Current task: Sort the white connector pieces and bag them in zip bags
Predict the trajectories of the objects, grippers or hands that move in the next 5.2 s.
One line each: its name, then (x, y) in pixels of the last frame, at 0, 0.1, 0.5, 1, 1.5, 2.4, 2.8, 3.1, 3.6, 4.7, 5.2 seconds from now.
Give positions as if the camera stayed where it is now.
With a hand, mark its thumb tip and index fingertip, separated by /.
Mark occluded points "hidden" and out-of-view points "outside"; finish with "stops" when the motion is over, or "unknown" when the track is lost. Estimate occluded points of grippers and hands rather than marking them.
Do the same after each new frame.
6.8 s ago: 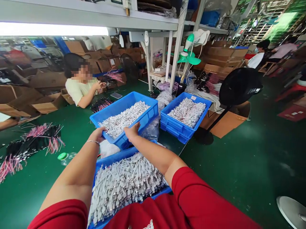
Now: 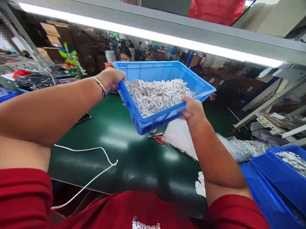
blue bin partly filled with white connectors: (160, 95) (131, 91) (125, 105) (120, 115) (119, 109) (118, 109) (118, 109) (118, 109) (118, 108) (119, 110) (118, 111)
red-handled scissors: (157, 137) (157, 137) (157, 137) (157, 137) (157, 137) (154, 138) (155, 141) (168, 153) (171, 156) (177, 163) (177, 163)
clear bottle with green cap: (153, 130) (153, 130) (153, 130) (153, 130) (153, 130) (153, 130) (153, 130) (153, 130) (153, 130) (151, 126) (186, 154)
right hand: (181, 99)/(185, 99) (154, 93)/(157, 94) unknown

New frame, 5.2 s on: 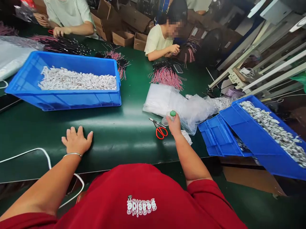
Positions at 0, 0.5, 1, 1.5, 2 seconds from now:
right hand: (167, 116)/(172, 112) (173, 118)/(176, 115) (175, 120)/(184, 118) (108, 106)/(110, 104) (89, 94)/(102, 96)

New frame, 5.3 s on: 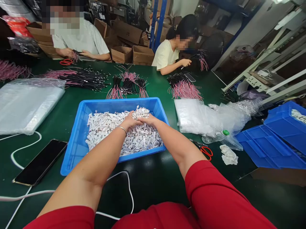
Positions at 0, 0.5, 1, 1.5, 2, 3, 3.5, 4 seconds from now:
bunch of white connector pieces: (141, 114) (141, 113) (141, 111) (142, 108) (145, 92) (158, 173) (157, 161) (161, 174)
right hand: (137, 119)/(141, 114) (137, 118)/(142, 111) (137, 116)/(144, 109) (137, 114)/(144, 107) (140, 104)/(148, 87) (156, 180)/(153, 161) (154, 163)/(147, 146) (155, 171)/(149, 146)

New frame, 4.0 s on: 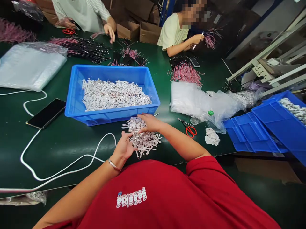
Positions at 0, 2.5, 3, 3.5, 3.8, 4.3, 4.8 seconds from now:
bunch of white connector pieces: hidden (116, 88) (117, 86) (118, 80) (118, 66) (139, 87) (135, 129)
right hand: (139, 133)/(138, 115) (121, 80)/(132, 83) (119, 85)/(127, 82) (119, 81)/(118, 74) (120, 69)/(117, 64) (145, 94)/(138, 87) (147, 129)/(129, 117)

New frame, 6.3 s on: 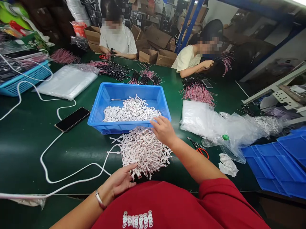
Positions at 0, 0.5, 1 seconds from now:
blue bin partly filled with white connectors: (130, 108) (133, 106) (146, 102)
bunch of white connector pieces: (142, 151) (145, 147) (149, 145)
left hand: (138, 165)/(140, 165) (145, 156)/(148, 156) (150, 156)/(148, 152)
right hand: (151, 128)/(149, 122) (157, 122)/(160, 122) (165, 120)/(168, 118)

